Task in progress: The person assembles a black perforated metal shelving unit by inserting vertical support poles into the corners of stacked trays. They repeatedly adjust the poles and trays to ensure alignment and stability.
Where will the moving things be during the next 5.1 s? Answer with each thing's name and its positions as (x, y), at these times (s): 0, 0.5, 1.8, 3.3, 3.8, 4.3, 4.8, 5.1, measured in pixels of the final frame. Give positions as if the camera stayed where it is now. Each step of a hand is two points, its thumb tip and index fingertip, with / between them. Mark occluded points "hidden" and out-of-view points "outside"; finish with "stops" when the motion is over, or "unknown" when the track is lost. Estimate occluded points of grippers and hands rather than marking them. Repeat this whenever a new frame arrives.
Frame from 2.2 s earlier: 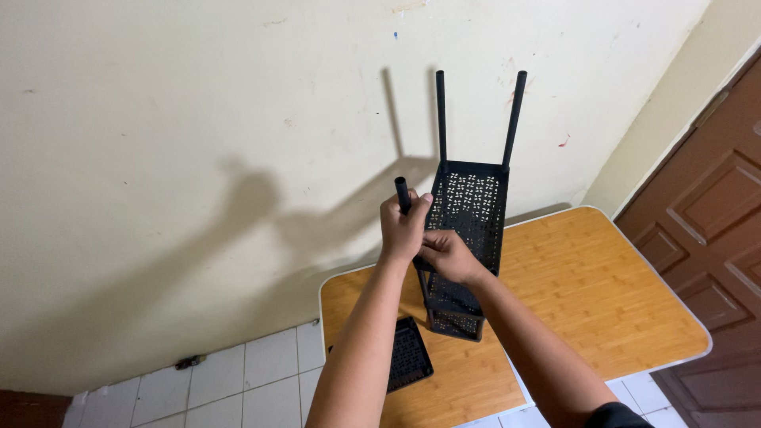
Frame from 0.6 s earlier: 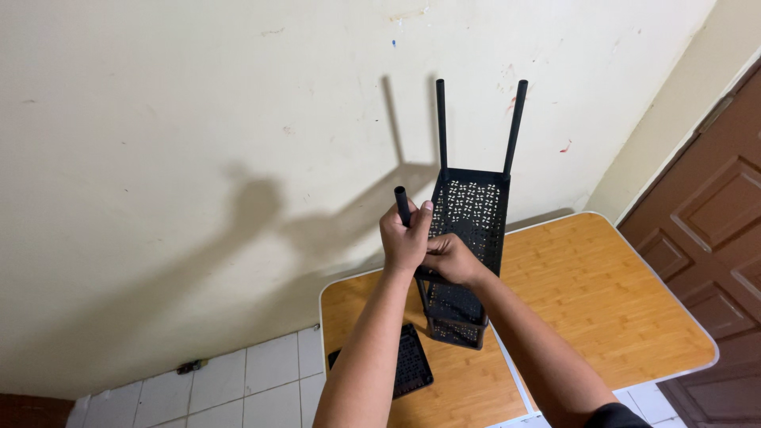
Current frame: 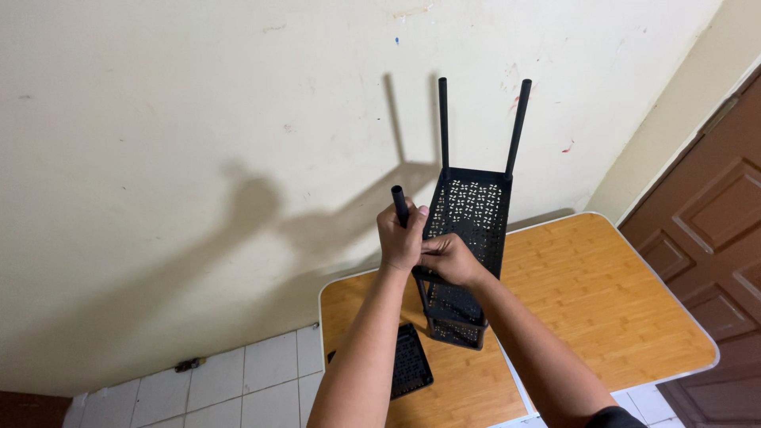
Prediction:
left hand: (425, 205)/(414, 225) (409, 198)/(414, 195) (419, 209)/(415, 221) (421, 213)/(412, 224) (422, 209)/(407, 225) (413, 197)/(405, 222) (408, 203)/(417, 208) (413, 203)/(417, 210)

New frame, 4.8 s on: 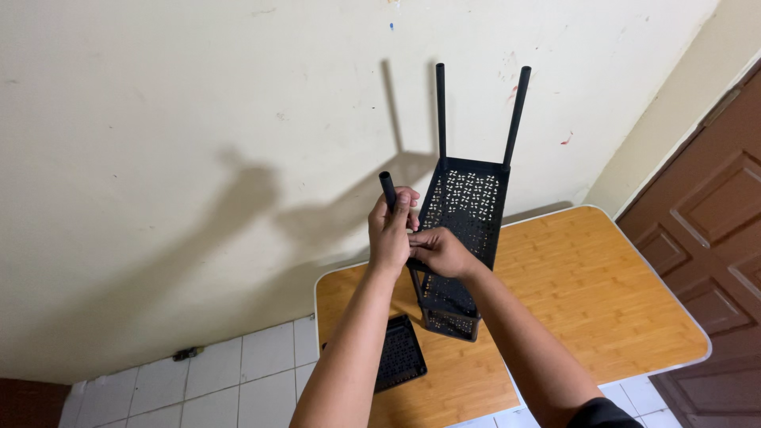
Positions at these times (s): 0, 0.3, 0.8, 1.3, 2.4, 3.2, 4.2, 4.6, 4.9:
left hand: (403, 195)/(412, 199) (409, 194)/(412, 202) (411, 193)/(407, 215) (419, 202)/(407, 227) (398, 199)/(407, 202) (418, 194)/(400, 226) (416, 200)/(408, 224) (414, 196)/(411, 218) (414, 195)/(411, 218)
right hand: (406, 253)/(397, 245) (411, 253)/(402, 251) (405, 255)/(399, 250) (404, 256)/(399, 249) (410, 251)/(402, 246) (409, 252)/(404, 253) (412, 256)/(408, 252) stops

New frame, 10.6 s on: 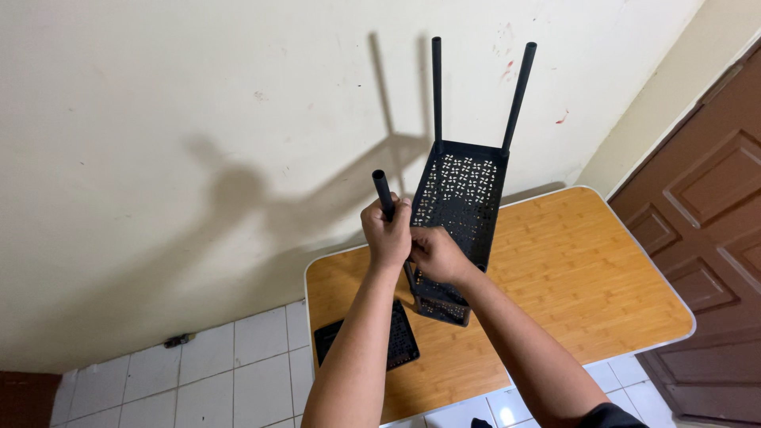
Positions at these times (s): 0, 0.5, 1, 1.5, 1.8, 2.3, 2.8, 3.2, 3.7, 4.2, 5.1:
left hand: (404, 200)/(399, 224) (405, 201)/(399, 223) (409, 199)/(407, 209) (404, 203)/(400, 219) (405, 203)/(398, 219) (406, 190)/(405, 197) (408, 179)/(396, 202) (409, 189)/(394, 209) (410, 185)/(396, 205) (382, 180)/(393, 182) (407, 188)/(394, 209)
right hand: (408, 249)/(402, 248) (401, 248)/(399, 244) (405, 247)/(402, 243) (404, 246)/(402, 249) (401, 247)/(401, 246) (400, 245)/(397, 232) (402, 247)/(395, 237) (398, 247)/(399, 243) (398, 249)/(396, 240) (403, 245)/(393, 220) (397, 245)/(393, 241)

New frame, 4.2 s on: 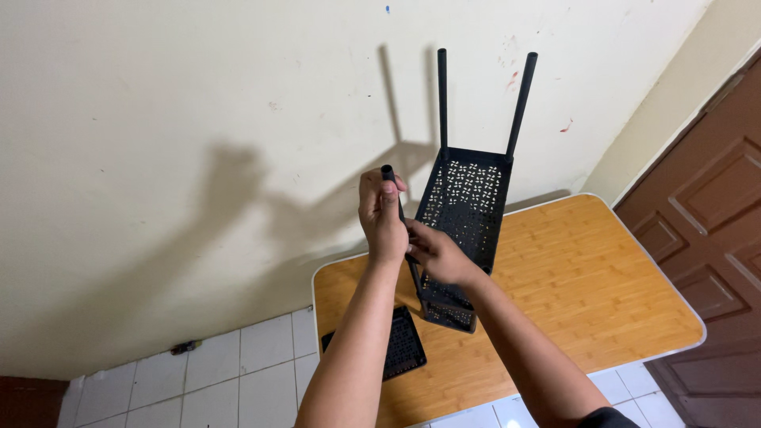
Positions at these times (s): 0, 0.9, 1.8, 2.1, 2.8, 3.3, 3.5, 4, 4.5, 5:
left hand: (389, 185)/(399, 187) (413, 194)/(400, 214) (419, 180)/(410, 197) (406, 184)/(406, 184) (421, 190)/(406, 217) (420, 196)/(401, 217) (420, 192)/(404, 216) (414, 183)/(399, 208) (421, 190)/(406, 207) (418, 190)/(402, 216)
right hand: (409, 251)/(399, 225) (403, 250)/(398, 246) (405, 250)/(401, 242) (413, 251)/(400, 240) (410, 250)/(410, 249) (405, 251)/(407, 249) (407, 250)/(406, 245) (406, 244)/(398, 229) (409, 246)/(402, 236) (406, 245)/(404, 239)

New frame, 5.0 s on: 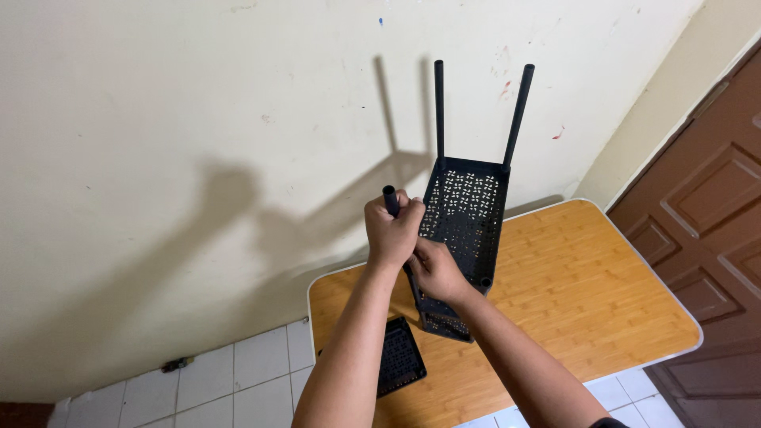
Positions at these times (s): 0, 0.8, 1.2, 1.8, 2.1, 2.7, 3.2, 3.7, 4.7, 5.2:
left hand: (416, 200)/(401, 226) (397, 190)/(400, 199) (391, 192)/(402, 200) (418, 187)/(397, 219) (417, 197)/(399, 221) (403, 192)/(401, 212) (396, 194)/(405, 198) (399, 199)/(406, 205) (416, 198)/(398, 222) (414, 206)/(396, 222)
right hand: (404, 254)/(402, 248) (403, 252)/(396, 233) (408, 253)/(395, 239) (407, 252)/(400, 252) stops

